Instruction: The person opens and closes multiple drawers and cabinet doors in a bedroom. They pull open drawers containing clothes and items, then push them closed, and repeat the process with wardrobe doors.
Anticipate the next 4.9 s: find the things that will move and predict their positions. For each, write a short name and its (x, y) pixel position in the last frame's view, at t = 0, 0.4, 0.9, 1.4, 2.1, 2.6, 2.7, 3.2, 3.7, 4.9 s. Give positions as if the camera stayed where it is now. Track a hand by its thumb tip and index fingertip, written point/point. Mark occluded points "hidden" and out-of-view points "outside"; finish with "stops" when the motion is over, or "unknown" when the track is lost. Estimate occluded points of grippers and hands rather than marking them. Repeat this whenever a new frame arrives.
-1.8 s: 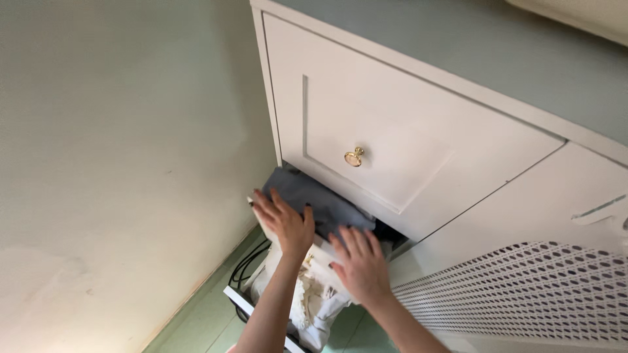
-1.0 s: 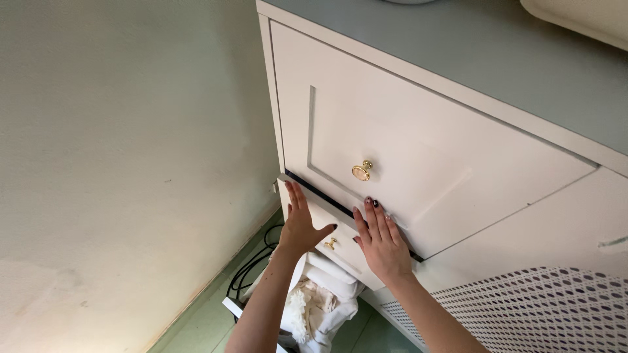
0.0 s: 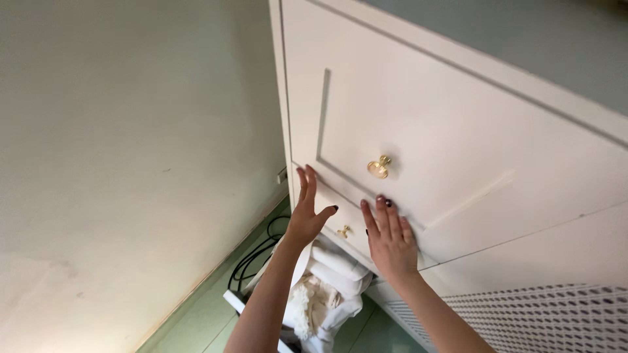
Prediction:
white drawer with gold knob: (292, 309) (287, 312) (288, 311) (294, 320) (305, 297) (314, 274) (315, 274) (326, 262) (338, 259) (340, 267)
left hand: (336, 211)/(306, 169) (303, 282)/(292, 262) (293, 345)/(287, 302) (290, 320)/(283, 294) (301, 287)/(294, 265) (311, 268)/(281, 248) (312, 269)/(286, 242) (339, 258)/(310, 232) (346, 242)/(318, 229) (343, 234)/(315, 210)
right hand: (372, 228)/(366, 203) (357, 302)/(349, 267) (340, 329)/(332, 293) (340, 312)/(331, 285) (345, 288)/(348, 266) (327, 301)/(342, 274) (337, 295)/(335, 272) (359, 275)/(352, 257) (366, 269)/(355, 252) (363, 260)/(350, 238)

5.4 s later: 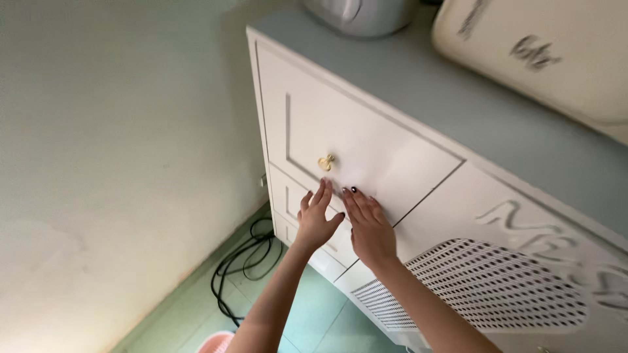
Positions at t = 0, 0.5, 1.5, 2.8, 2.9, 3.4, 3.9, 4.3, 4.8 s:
left hand: (344, 220)/(331, 182) (413, 197)/(419, 187) outside outside outside outside outside unknown
right hand: (354, 225)/(349, 197) (454, 265)/(449, 223) outside unknown

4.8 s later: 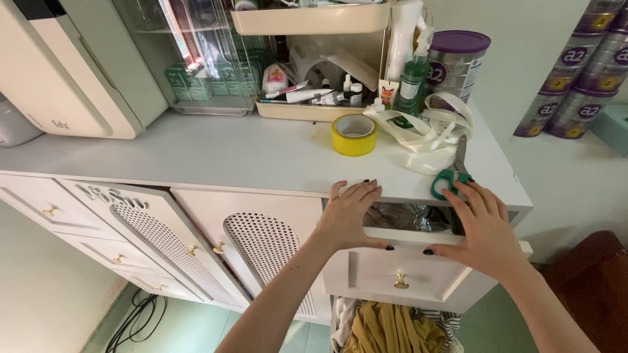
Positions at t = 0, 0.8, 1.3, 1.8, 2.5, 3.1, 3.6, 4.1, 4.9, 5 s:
white drawer with gold knob: (407, 265) (400, 240) (398, 240) (398, 237) (400, 237) stops
white drawer with gold knob: (392, 329) (392, 329) (392, 329) (392, 329) (392, 329) (392, 329) (392, 329) (393, 352) (392, 319) (391, 316)
left hand: (385, 248)/(376, 191) (386, 210)/(380, 192) (387, 208)/(380, 192) (386, 208)/(380, 191) (380, 227)/(377, 186) (383, 243)/(378, 200) (387, 345)/(376, 297) outside/(368, 333) (375, 338)/(359, 304) (375, 332)/(357, 299)
right hand: (429, 248)/(447, 189) (431, 220)/(441, 175) (430, 218)/(441, 178) (430, 215)/(441, 177) (430, 216)/(440, 174) (417, 237)/(437, 199) (419, 336)/(428, 297) outside/(426, 351) (415, 345)/(419, 317) (414, 339)/(421, 313)

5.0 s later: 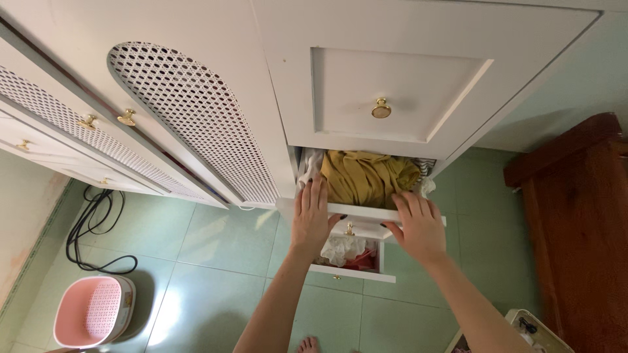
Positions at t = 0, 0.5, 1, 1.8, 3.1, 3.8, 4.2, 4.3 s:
white drawer with gold knob: (361, 202) (354, 189) (353, 178) (356, 173) stops
white drawer with gold knob: (345, 263) (345, 263) (345, 263) (345, 263) (345, 263) (335, 246) stops
left hand: (341, 216)/(321, 181) (313, 184)/(267, 171) (308, 167)/(284, 162) (326, 157)/(291, 152) (318, 228)/(309, 205) (318, 283)/(316, 241) (321, 280)/(318, 242) (323, 278)/(319, 241)
right hand: (385, 222)/(396, 195) (402, 198)/(461, 180) (402, 179)/(455, 159) (408, 169)/(446, 164) (372, 237)/(382, 211) (370, 285)/(372, 249) (366, 281)/(366, 249) (365, 280)/(366, 249)

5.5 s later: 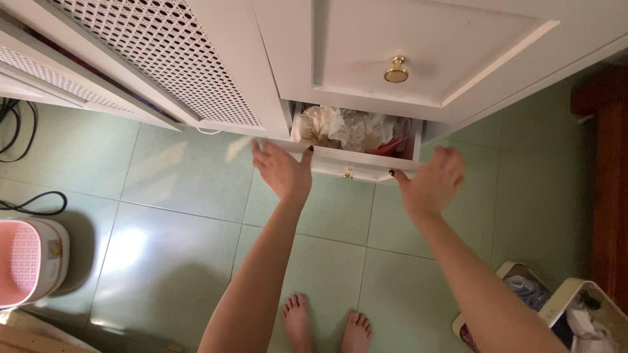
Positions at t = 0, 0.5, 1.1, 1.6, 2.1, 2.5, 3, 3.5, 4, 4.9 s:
white drawer with gold knob: (351, 152) (356, 140) (355, 127) (349, 132) (349, 132) (349, 132) (349, 132) (349, 132) hidden hidden
left hand: (312, 152)/(267, 141) (310, 117)/(291, 131) (274, 85)/(301, 106) (274, 91)/(301, 105) (267, 91)/(295, 106) (201, 87)/(246, 97) unknown
right hand: (398, 174)/(439, 150) (403, 152)/(452, 159) (403, 123)/(407, 117) (397, 123)/(403, 113) (397, 128)/(398, 125) (379, 110)/(371, 113) unknown

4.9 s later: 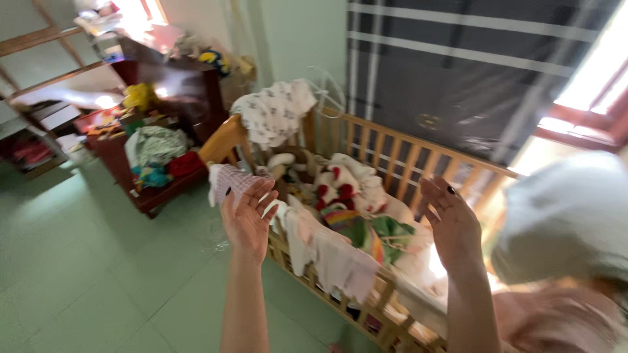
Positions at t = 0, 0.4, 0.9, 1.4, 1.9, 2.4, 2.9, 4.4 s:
left hand: (230, 191)/(262, 179) (157, 141)/(184, 130) (57, 124)/(84, 114) outside/(5, 99) outside outside outside outside
right hand: (454, 193)/(437, 180) (325, 113)/(316, 107) (221, 98)/(219, 96) (128, 81)/(125, 79) (61, 62)/(58, 60) (3, 65)/(3, 64) outside outside

